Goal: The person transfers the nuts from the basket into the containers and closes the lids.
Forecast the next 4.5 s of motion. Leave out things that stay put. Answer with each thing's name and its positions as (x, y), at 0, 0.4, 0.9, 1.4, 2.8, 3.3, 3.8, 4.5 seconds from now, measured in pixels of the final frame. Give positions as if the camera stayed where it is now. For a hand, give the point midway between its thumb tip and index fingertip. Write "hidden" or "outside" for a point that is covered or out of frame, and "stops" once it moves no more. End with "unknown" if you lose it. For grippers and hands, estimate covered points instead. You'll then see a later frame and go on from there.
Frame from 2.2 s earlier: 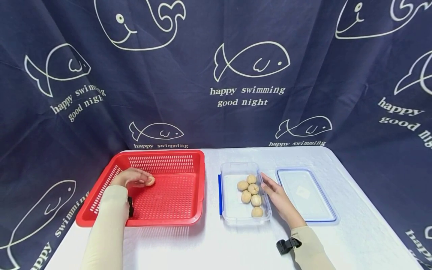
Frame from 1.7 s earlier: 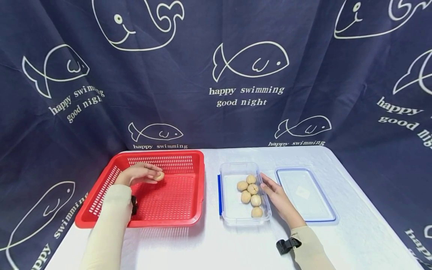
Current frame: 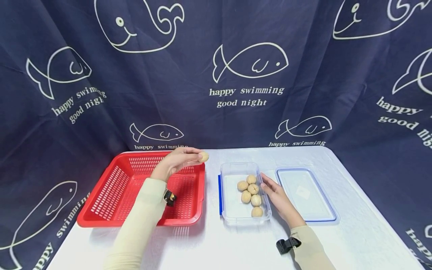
tan walnut: (203, 157) (218, 153) (228, 150) (241, 150) (242, 169) (241, 170) (242, 175) (243, 176)
left hand: (206, 156) (221, 152) (232, 150) (244, 150) (246, 169) (245, 171) (242, 173) (243, 164)

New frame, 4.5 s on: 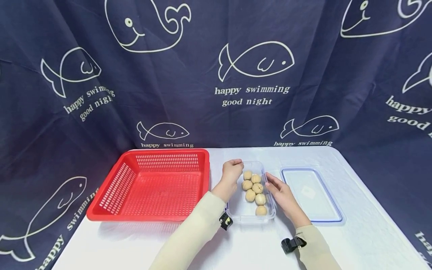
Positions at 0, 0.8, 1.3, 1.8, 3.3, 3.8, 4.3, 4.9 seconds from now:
clear plastic lid with blue rim: (311, 195) (311, 195) (308, 195) hidden (266, 167) (250, 162) (250, 154) (251, 150)
left hand: (248, 163) (297, 191) (301, 203) unknown
right hand: (271, 178) (319, 179) unknown

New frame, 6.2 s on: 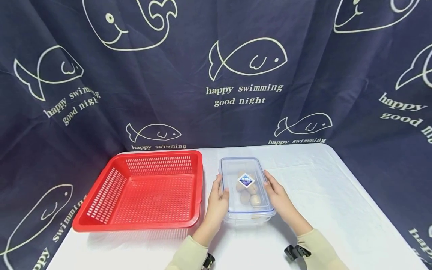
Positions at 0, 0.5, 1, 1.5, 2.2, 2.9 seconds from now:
left hand: (228, 183) (227, 188) (226, 189) stops
right hand: (270, 177) (265, 181) (265, 183) (269, 189) stops

